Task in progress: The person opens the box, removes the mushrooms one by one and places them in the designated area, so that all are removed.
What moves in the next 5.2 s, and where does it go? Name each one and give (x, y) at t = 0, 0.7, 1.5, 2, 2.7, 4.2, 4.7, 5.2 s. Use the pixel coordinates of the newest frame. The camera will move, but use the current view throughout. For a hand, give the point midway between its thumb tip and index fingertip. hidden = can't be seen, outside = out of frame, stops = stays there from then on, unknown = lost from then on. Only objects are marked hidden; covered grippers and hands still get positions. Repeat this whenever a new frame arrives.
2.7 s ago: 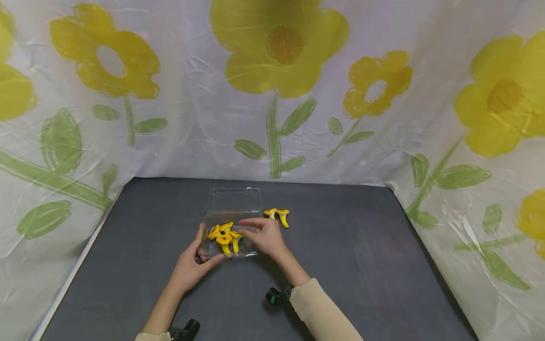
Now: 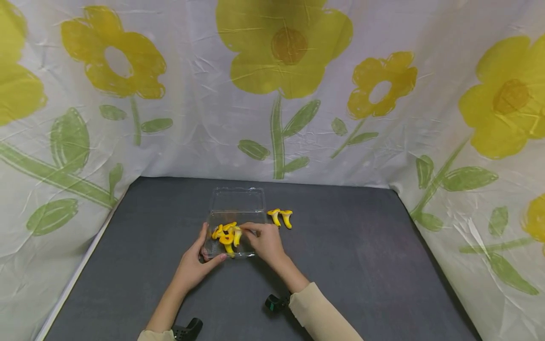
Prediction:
pale yellow chanterelle mushroom: (238, 236) (243, 225) (271, 219) (289, 218) (307, 214) (297, 218) stops
right hand: (236, 228) (245, 220) (272, 216) (290, 215) (307, 212) (298, 214) stops

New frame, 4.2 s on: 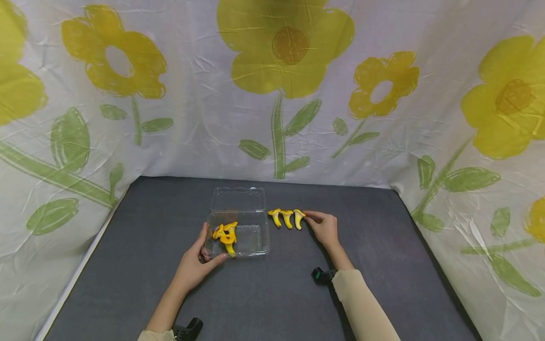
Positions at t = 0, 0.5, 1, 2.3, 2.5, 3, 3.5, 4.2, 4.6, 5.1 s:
right hand: (298, 214) (298, 214) (299, 214) (282, 208) (269, 210) (238, 222) (224, 234) (224, 240) (224, 239) (225, 235)

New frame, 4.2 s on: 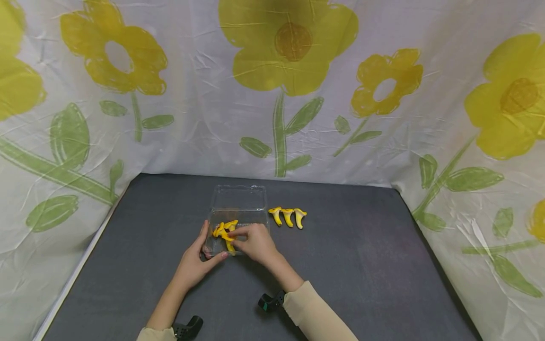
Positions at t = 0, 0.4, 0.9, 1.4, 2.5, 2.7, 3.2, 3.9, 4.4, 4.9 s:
yellow chanterelle mushroom: (229, 242) (230, 242) (230, 241) (230, 239) (260, 222) (270, 218) (277, 228) (276, 233) stops
right hand: (224, 238) (224, 237) (225, 233) (227, 230) (259, 215) (270, 213) (275, 223) (275, 228) stops

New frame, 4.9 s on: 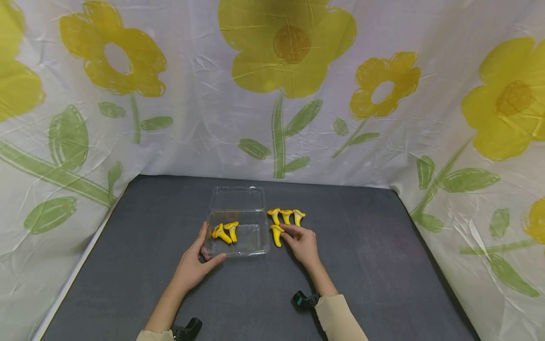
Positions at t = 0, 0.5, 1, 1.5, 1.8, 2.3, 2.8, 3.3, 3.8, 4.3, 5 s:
right hand: (275, 229) (275, 230) (276, 227) (264, 215) (249, 214) (228, 214) (226, 220) (227, 223) (228, 225) (228, 223) (227, 215)

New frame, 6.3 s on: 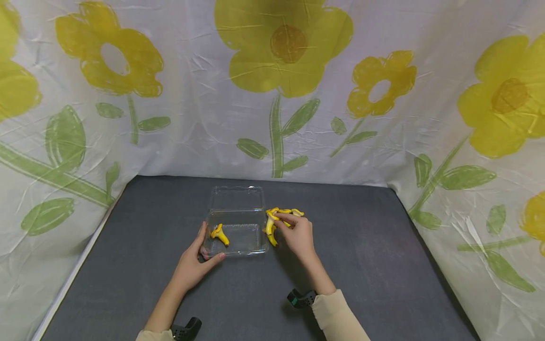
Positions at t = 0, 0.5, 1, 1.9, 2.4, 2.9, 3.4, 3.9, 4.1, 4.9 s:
yellow chanterelle mushroom: (271, 221) (282, 231) stops
right hand: (270, 217) (280, 226) (281, 232) (284, 230) (283, 230) (284, 228) (269, 216) (241, 214) (234, 213) (214, 225)

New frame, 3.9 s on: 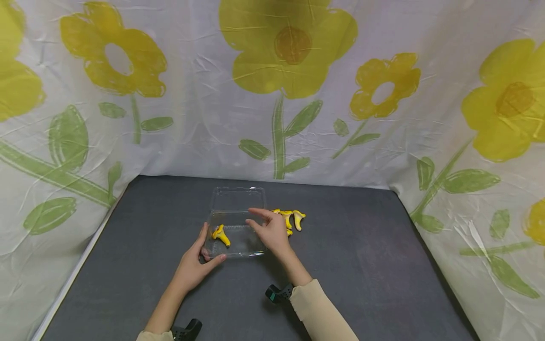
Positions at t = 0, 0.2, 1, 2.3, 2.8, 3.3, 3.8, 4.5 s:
golden yellow chanterelle mushroom: (221, 235) (221, 235) (221, 235) (221, 238) (220, 237) (225, 233) (237, 232) (268, 227)
right hand: (243, 215) (236, 214) (215, 226) (215, 230) (216, 229) (223, 225) (235, 225) (266, 220)

